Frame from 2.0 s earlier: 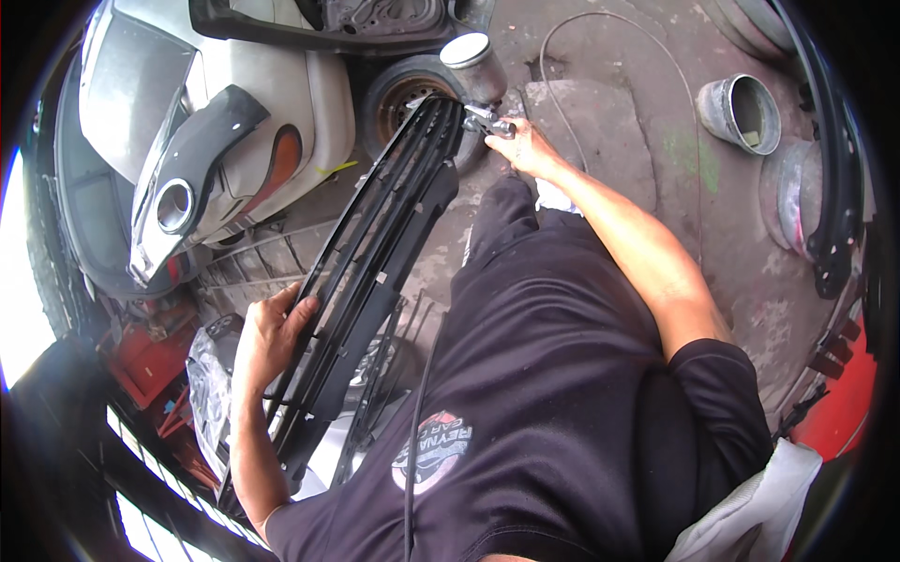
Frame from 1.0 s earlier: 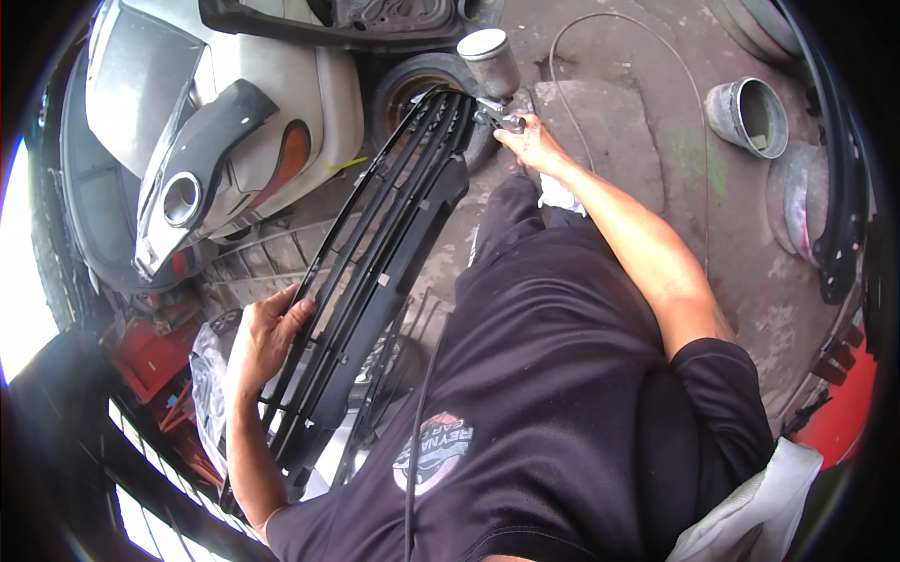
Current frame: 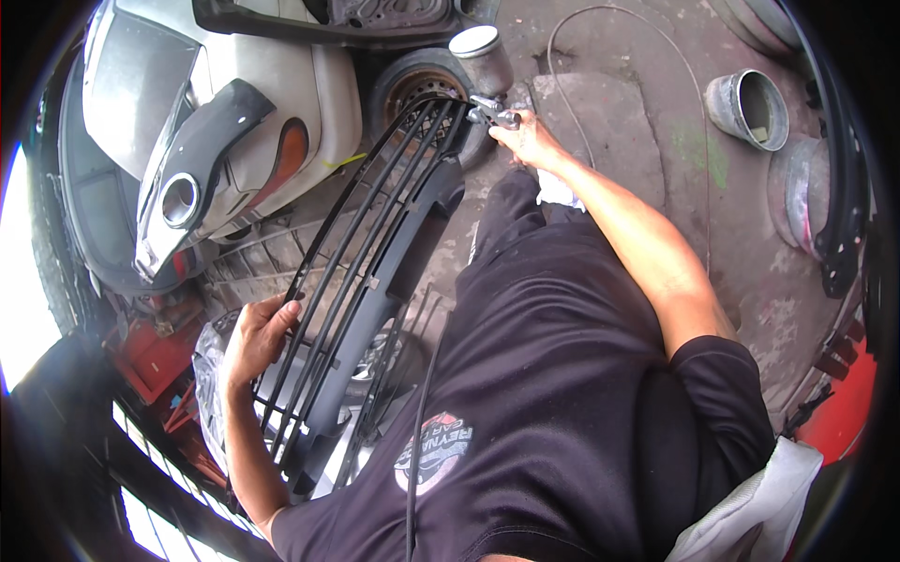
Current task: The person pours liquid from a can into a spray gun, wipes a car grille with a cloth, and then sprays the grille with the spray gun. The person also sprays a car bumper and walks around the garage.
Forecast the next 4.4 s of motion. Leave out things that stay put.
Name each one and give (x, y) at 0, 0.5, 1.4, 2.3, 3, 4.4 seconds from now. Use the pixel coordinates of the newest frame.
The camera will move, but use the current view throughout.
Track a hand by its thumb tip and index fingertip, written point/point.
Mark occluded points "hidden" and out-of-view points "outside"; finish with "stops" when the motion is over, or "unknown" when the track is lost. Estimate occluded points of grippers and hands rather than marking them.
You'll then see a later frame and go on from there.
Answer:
black car grille: (349, 281) (349, 279) (352, 281) (386, 313) (291, 272) (332, 307)
metal spray gun with white-lidded cup: (487, 84) (481, 83) (482, 84) (516, 122) (515, 139) (497, 154)
left hand: (299, 300)/(297, 322) (299, 294)/(291, 325) (306, 299)/(296, 325) (379, 327)/(374, 297) (337, 257)/(339, 241) (311, 288)/(281, 306)
right hand: (491, 133)/(501, 135) (489, 132)/(502, 138) (489, 129)/(500, 134) (527, 169)/(538, 172) (529, 189)/(533, 184) (522, 204)/(524, 188)

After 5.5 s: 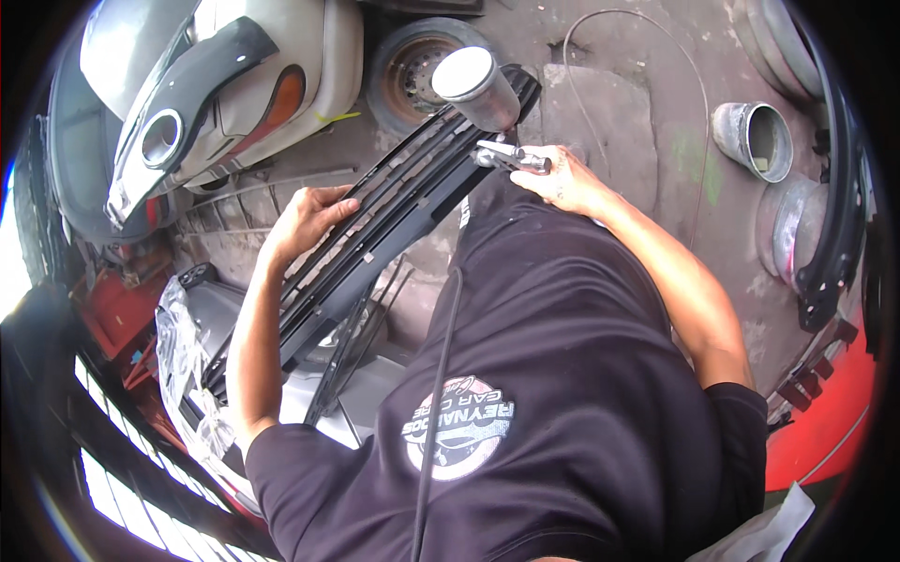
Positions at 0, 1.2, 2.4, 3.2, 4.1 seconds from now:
black car grille: (359, 232) (234, 142) (229, 181) (216, 170) (221, 210)
metal spray gun with white-lidded cup: (488, 118) (524, 77) (521, 81) (517, 80) (536, 67)
left hand: (359, 201)/(354, 192) (138, 218)/(159, 180) (125, 336)/(113, 265) (121, 329)/(125, 271) (131, 381)/(114, 330)
right hand: (516, 180)/(521, 171) (530, 149)/(540, 130) (532, 156)/(538, 129) (530, 157)/(539, 126) (533, 136)/(540, 140)

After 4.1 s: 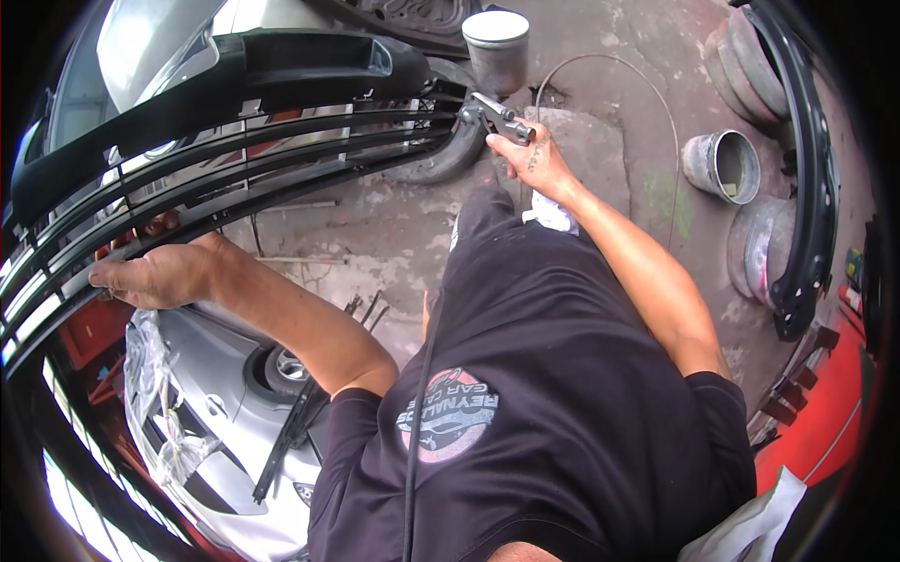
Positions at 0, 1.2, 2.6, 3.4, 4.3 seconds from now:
black car grille: (211, 152) (204, 180) (244, 238) (262, 226) (265, 244)
metal spray gun with white-lidded cup: (495, 79) (494, 79) (496, 146) (483, 158) (461, 162)
left hand: (88, 277)/(89, 238) (87, 327)/(84, 271) (147, 284)/(160, 223) (175, 282)/(203, 250) (181, 297)/(193, 275)
right hand: (490, 139)/(499, 145) (489, 136)/(498, 136) (516, 194)/(519, 188) (510, 208)/(514, 191) (486, 209)/(490, 196)

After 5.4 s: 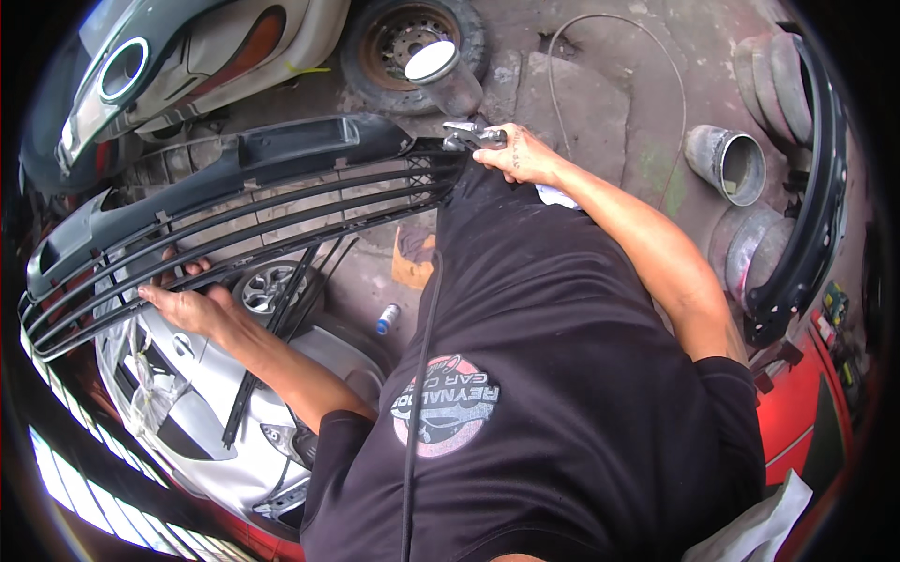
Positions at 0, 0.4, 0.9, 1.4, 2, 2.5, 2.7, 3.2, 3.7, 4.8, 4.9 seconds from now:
black car grille: (225, 214) (225, 214) (226, 212) (221, 209) (215, 197) (214, 196) (221, 204) (220, 235) (201, 263) (174, 132) (179, 103)
metal spray gun with white-lidded cup: (456, 101) (445, 95) (470, 102) (480, 101) (478, 100) (475, 103) (472, 108) (482, 103) (472, 109) (437, 80) (435, 54)
left hand: (139, 294)/(166, 254) (139, 294)/(165, 254) (135, 301)/(164, 249) (129, 297)/(158, 252) (115, 284)/(146, 240) (114, 281)/(150, 234) (126, 295)/(158, 233) (167, 310)/(165, 236) (129, 353)/(131, 282) (162, 189)/(185, 161) (178, 159)/(198, 138)
right hand: (477, 154)/(485, 154) (469, 151)/(484, 157) (490, 151)/(496, 150) (498, 150)/(501, 145) (497, 151)/(501, 148) (493, 152)/(497, 149) (492, 156)/(496, 151) (501, 154)/(505, 147) (495, 162)/(499, 151) (478, 147)/(479, 136) (470, 134)/(473, 123)

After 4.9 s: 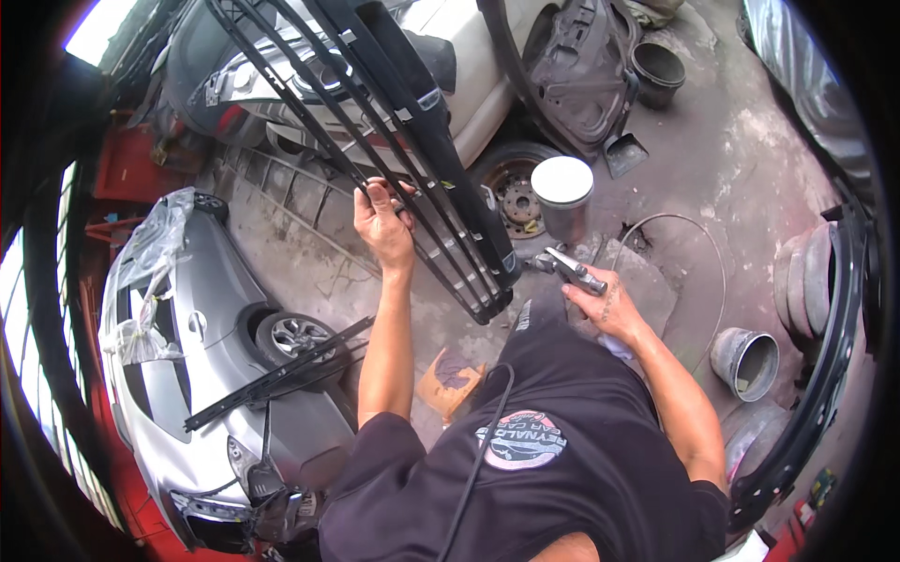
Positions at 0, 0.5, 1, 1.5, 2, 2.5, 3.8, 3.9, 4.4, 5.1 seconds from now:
black car grille: (394, 148) (536, 166) (557, 221) (512, 250) (480, 264) (468, 263) (469, 236) (464, 228) (444, 222) (466, 223)
metal spray gun with white-lidded cup: (565, 223) (636, 158) (741, 180) (698, 185) (664, 201) (670, 194) (656, 194) (657, 193) (654, 180) (642, 186)
left hand: (371, 186)/(386, 182) (477, 195)/(478, 199) (478, 244)/(470, 239) (451, 273)/(442, 259) (425, 285)/(428, 266) (407, 284)/(413, 262) (409, 223)/(402, 225) (408, 216)/(399, 224) (414, 218)/(409, 245) (413, 258)/(432, 272)
right hand: (566, 289)/(569, 282) (614, 231)/(614, 220) (703, 220)/(700, 231) (677, 236)/(680, 248) (651, 247)/(657, 259) (655, 234)/(660, 248) (637, 230)/(641, 243) (637, 230)/(640, 243) (628, 214)/(629, 222) (611, 217)/(621, 213)

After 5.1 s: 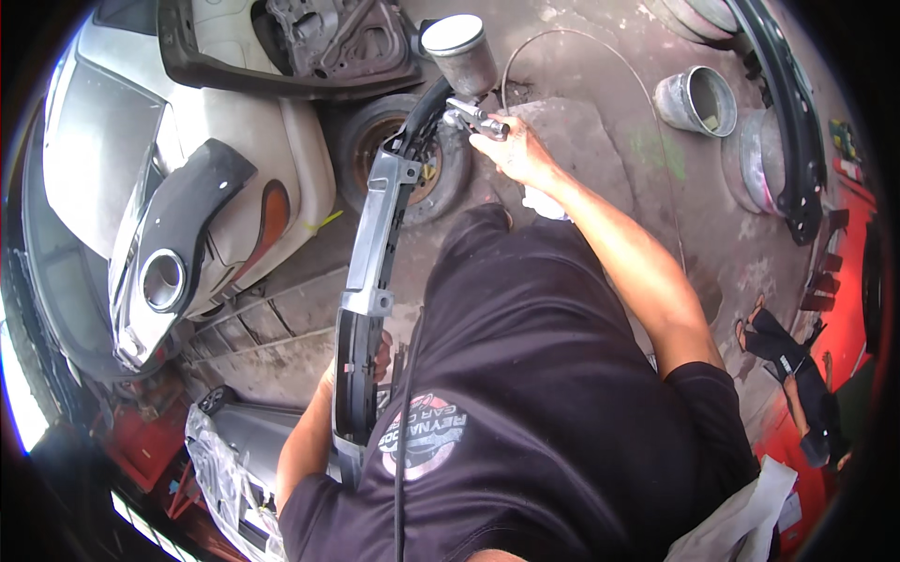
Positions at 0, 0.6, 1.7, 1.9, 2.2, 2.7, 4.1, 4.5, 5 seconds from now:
black car grille: (368, 281) (367, 281) (413, 381) (411, 384) (413, 372) (390, 394) (400, 404) stops
metal spray gun with white-lidded cup: (468, 81) (479, 61) (522, 138) (525, 149) (526, 168) (529, 179) (484, 208) (494, 210) (493, 206)
left hand: (365, 358)/(388, 339) (363, 348)/(382, 347) (378, 392)/(396, 407) (376, 408)/(394, 428) (367, 392)/(368, 415) (351, 393)/(333, 416) (360, 394)/(338, 426) (362, 397)/(339, 428) (367, 398)/(346, 428)
right hand: (471, 140)/(476, 123) (481, 115)/(484, 109) (535, 187)/(536, 186) (539, 200)/(539, 196) (542, 218)/(537, 205) (554, 229)/(551, 220) (520, 247)/(514, 229) (526, 246)/(522, 230) (527, 241)/(533, 237)

